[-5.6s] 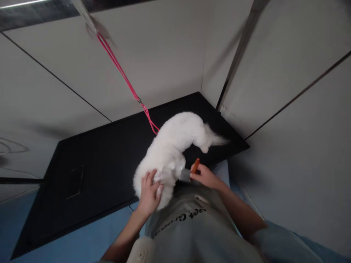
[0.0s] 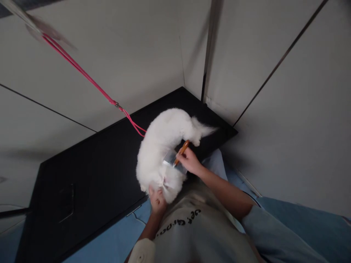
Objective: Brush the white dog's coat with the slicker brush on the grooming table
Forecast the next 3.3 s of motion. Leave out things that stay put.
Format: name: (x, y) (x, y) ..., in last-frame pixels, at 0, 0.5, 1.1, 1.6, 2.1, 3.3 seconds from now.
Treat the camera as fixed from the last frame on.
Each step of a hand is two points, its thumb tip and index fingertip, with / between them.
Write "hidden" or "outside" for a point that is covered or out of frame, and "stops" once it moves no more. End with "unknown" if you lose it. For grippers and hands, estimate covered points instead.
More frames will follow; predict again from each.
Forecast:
slicker brush with orange handle: (176, 158) (185, 150) (186, 150) (186, 158) (178, 166) (194, 148)
left hand: (161, 191)/(165, 199) (162, 190)/(165, 187) (161, 180)/(160, 176) (160, 179)/(158, 176) (168, 180)/(163, 175) unknown
right hand: (176, 156)/(178, 155) (178, 155)/(179, 153) (181, 155)/(183, 153) (185, 159)/(187, 158) (186, 156)/(188, 156) (188, 149)/(190, 149)

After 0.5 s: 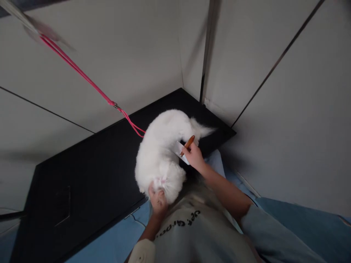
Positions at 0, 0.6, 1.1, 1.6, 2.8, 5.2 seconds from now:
slicker brush with orange handle: (183, 150) (184, 150) (184, 158) (177, 166) (193, 148) (160, 161)
left hand: (161, 191)/(164, 188) (159, 181)/(159, 176) (159, 180)/(157, 176) (166, 181)/(161, 176) unknown
right hand: (176, 155)/(178, 153) (180, 155)/(181, 154) (184, 159)/(186, 158) (184, 157)/(187, 156) (187, 150)/(188, 149) (164, 159)/(166, 156)

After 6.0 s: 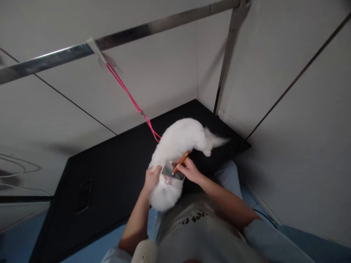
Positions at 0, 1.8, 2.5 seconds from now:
slicker brush with orange handle: (175, 167) (186, 163) (171, 164)
right hand: (177, 161)/(179, 159) (184, 164)/(187, 163) (171, 157)/(172, 154)

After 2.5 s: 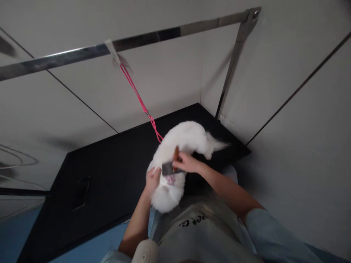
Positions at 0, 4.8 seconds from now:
slicker brush with orange handle: (172, 164) (189, 147)
fluffy white dog: (173, 150) (166, 141)
left hand: (161, 168)/(160, 174) (168, 158)/(169, 155)
right hand: (173, 157)/(174, 155) (190, 148)/(191, 148)

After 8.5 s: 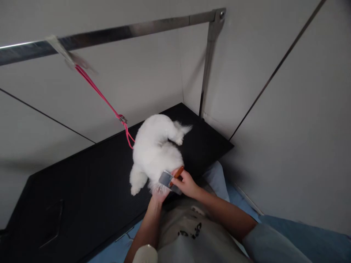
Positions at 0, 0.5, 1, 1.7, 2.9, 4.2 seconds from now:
slicker brush with orange handle: (171, 178) (178, 162) (175, 155) (172, 173) (174, 156) (179, 152)
left hand: (162, 174)/(164, 170) (167, 174)/(168, 171) (172, 175)/(170, 177) (164, 170)/(165, 169) (156, 161)/(159, 169) (158, 161)/(157, 170)
right hand: (179, 170)/(180, 169) (177, 166)/(178, 164) (172, 163)/(172, 161) (180, 167)/(181, 165) (178, 155)/(179, 153) (180, 156)/(180, 154)

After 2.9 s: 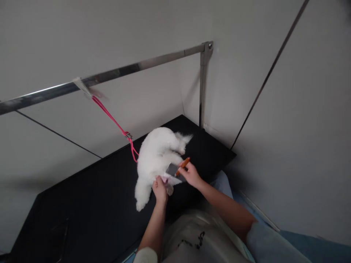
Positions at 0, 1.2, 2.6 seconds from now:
left hand: (159, 174)/(163, 182) (161, 174)/(160, 184) (155, 171)/(159, 173)

